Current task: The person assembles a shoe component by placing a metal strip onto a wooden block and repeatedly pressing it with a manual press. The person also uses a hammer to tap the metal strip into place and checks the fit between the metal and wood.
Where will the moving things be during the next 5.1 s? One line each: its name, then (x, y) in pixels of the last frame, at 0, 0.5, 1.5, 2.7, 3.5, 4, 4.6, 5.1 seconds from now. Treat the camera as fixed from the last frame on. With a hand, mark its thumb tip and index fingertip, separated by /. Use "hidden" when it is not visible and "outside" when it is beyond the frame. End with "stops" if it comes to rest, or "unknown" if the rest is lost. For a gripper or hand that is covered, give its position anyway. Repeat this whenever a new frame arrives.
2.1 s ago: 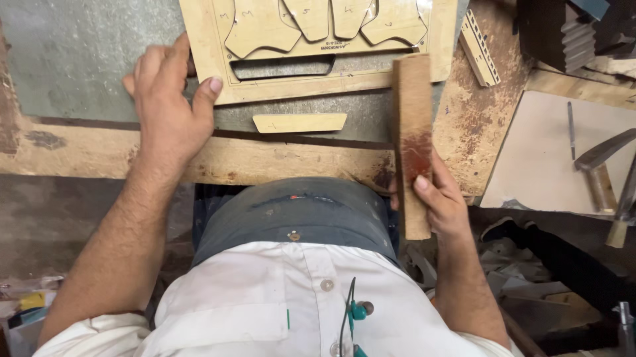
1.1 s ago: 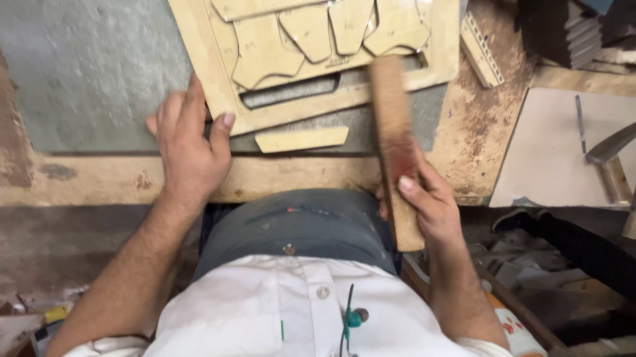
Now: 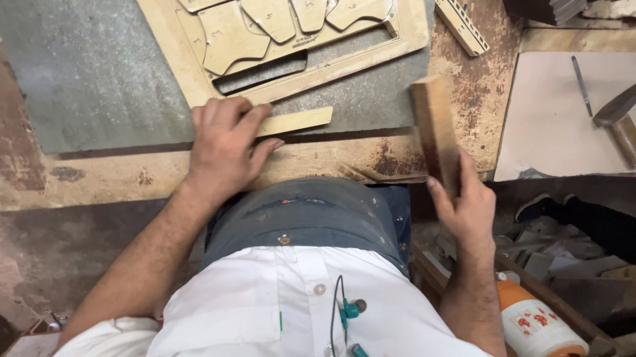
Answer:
brown wooden striking bar: (439, 144) (454, 122) (398, 122) (211, 47) stops
pale trapezoid plywood piece: (290, 122) (263, 84) (114, 57) hidden hidden hidden hidden hidden
pale plywood block with notched edge: (461, 26) (461, 26) (461, 26) (438, 60) (470, 126) (461, 129) (464, 128) (478, 135)
left hand: (279, 146)/(267, 112) (255, 104)/(238, 85) (139, 94)/(112, 75) (411, 158)/(410, 142) (476, 145)/(489, 114) (486, 146)/(494, 116) outside outside
right hand: (430, 179)/(461, 146) (448, 155)/(472, 131) (417, 152)/(431, 126) (464, 87)/(472, 66) (510, 151)/(523, 129) (516, 153)/(528, 135) (522, 153)/(537, 134) (559, 157)/(580, 138)

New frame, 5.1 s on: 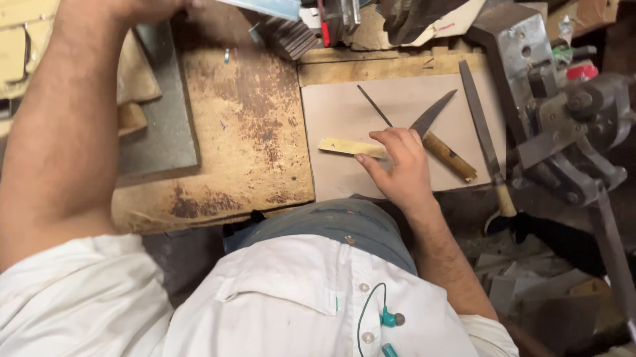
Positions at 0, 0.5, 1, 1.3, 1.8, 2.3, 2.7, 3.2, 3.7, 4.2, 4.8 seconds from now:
pale plywood block with notched edge: (354, 148) (376, 136) (376, 136) (357, 129) (396, 159) (405, 174) (391, 182) (398, 186) (449, 140) (457, 141) (450, 129)
long blue steel strip: (260, 7) (354, 81) (359, 85) (296, 126) (300, 153) (322, 154) (333, 120) (369, 80) (414, 88) (352, 160) (339, 172)
left hand: (195, 16)/(195, 2) (347, 105)/(364, 74) (353, 103)/(360, 76) (300, 140)/(303, 115) (312, 162)/(322, 137) (318, 166)/(334, 140) (310, 125)/(326, 108) (342, 97)/(350, 84) (389, 99)/(416, 78) (349, 175)/(362, 147) (342, 186)/(351, 157)
right hand: (360, 157)/(373, 134) (432, 127)/(434, 118) (469, 137)/(462, 129) (379, 147)/(382, 125) (425, 156)/(429, 146) (448, 172)/(452, 161) (450, 201)/(462, 192) (460, 214)/(466, 207) (509, 165)/(519, 155) (504, 141)/(508, 127) (491, 130)/(489, 115)

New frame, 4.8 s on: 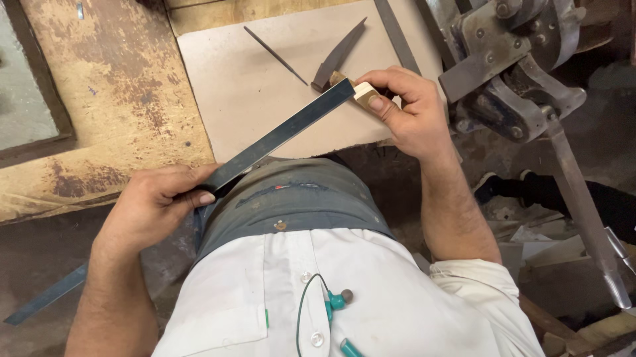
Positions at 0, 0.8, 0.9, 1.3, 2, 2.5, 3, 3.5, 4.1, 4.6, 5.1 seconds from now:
pale plywood block with notched edge: (371, 100) (370, 106) (373, 115) (358, 100) (374, 76) (407, 44) (402, 10) (399, 23) (390, 25) (362, 34) (330, 39)
long blue steel strip: (207, 185) (215, 182) (219, 180) (242, 168) (272, 152) (267, 99) (285, 61) (265, 134) (269, 141) (266, 137) (265, 130)
left hand: (214, 199)/(220, 166) (219, 192)/(227, 164) (223, 190)/(230, 163) (244, 179)/(245, 155) (270, 168)/(276, 138) (270, 122)/(274, 76) (297, 81)/(303, 16) (348, 29)/outside (370, 6)/(370, 24) (351, 3)/(368, 14) (321, 7)/(334, 15)
right hand: (369, 100)/(360, 83) (366, 101)/(364, 87) (364, 100)/(365, 80) (373, 84)/(377, 56) (405, 61)/(408, 44) (441, 55)/(459, 28) (427, 67)/(443, 60) (380, 74)/(389, 77) (381, 61)/(392, 53) (333, 76)/(368, 43) (318, 67)/(357, 27)

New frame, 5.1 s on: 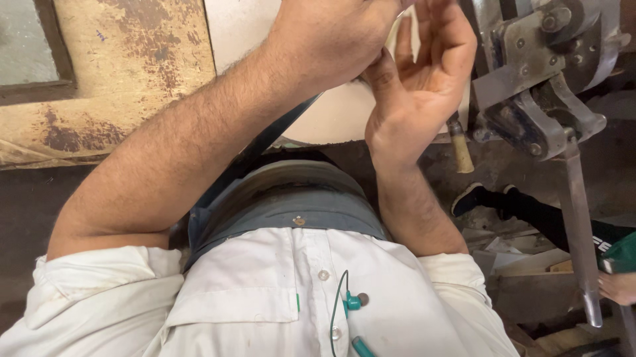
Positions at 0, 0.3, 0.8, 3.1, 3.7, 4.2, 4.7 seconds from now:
pale plywood block with notched edge: (399, 25) hidden hidden (365, 10) stops
long blue steel strip: (303, 107) (304, 104) (333, 93) outside outside outside (92, 10)
long dark shear lever: hidden hidden hidden outside (415, 156) outside hidden
left hand: outside/(399, 2) outside/(408, 11) (419, 42)/(422, 40) outside outside outside (251, 4)/outside
right hand: (376, 52)/(427, 18) (383, 54)/(376, 42) (399, 45)/(399, 37) outside (447, 216)/(429, 204) outside outside

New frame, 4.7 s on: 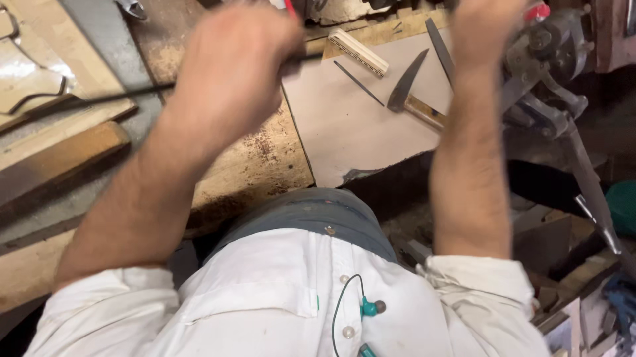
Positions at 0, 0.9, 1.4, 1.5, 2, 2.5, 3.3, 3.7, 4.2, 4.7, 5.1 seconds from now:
pale plywood block with notched edge: (358, 53) (332, 131) (329, 124) (329, 124) (327, 130) (328, 132) (326, 132) (295, 146) stops
long blue steel strip: (174, 85) (207, 209) (232, 200) (236, 190) (251, 170) (259, 167) (266, 169) (296, 160) (408, 57) (471, 30) (479, 25)
steel lever of the manual press: (594, 188) (594, 188) (594, 188) (594, 188) (594, 188) hidden hidden hidden (582, 218) (584, 237) (578, 240)
left hand: (289, 63)/(292, 58) (268, 164)/(262, 157) (294, 170)/(292, 165) (296, 171)/(301, 167) (320, 169)/(319, 164) (323, 169)/(327, 161) (327, 174)/(333, 162) (348, 154)/(356, 139) (462, 48)/(484, 44) (479, 39)/(497, 31) (481, 45)/(491, 43)
right hand: outside (338, 141)/(342, 116) (339, 169)/(343, 132) (338, 166)/(339, 132) (341, 160)/(334, 138) (337, 166)/(337, 142) (339, 170)/(337, 149) (420, 144)/(430, 131) (536, 197)/(554, 202) (555, 238)/(570, 242) (541, 234)/(553, 244)

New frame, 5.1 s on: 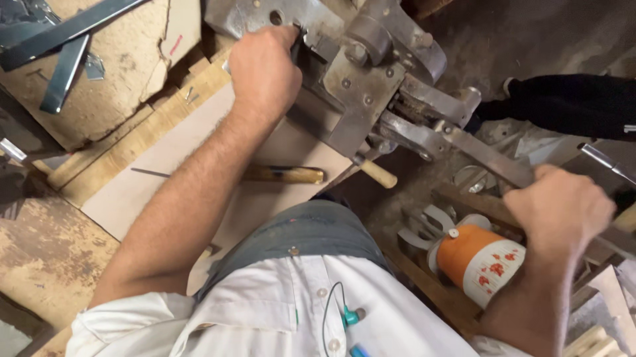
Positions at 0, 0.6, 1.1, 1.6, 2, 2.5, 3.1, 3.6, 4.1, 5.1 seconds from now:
pale plywood block with notched edge: (211, 250) (211, 250) (211, 250) (211, 250) (211, 250) (211, 250) (211, 250) (211, 250) (200, 245) (207, 237)
long blue steel strip: (263, 48) (262, 42) (263, 49) (202, 32) (200, 19) (204, 14) (210, 63) (92, 269) (123, 249) (128, 261)
left hand: (283, 63)/(293, 51) (279, 62)/(299, 44) (280, 58)/(302, 44) (280, 47)/(296, 43) (281, 48)/(296, 43) (284, 42)/(300, 38) (293, 68)/(312, 57) (162, 244)/(180, 231) (179, 256)/(176, 251) (191, 253)/(190, 244)
right hand: (510, 188)/(534, 191) (511, 191)/(530, 187) (513, 204)/(536, 196) (496, 191)/(508, 185) (493, 189)/(513, 187) (484, 183)/(511, 185) (482, 183)/(511, 183) (276, 237)/(280, 220) (191, 240)/(186, 233) (226, 239)/(205, 229)

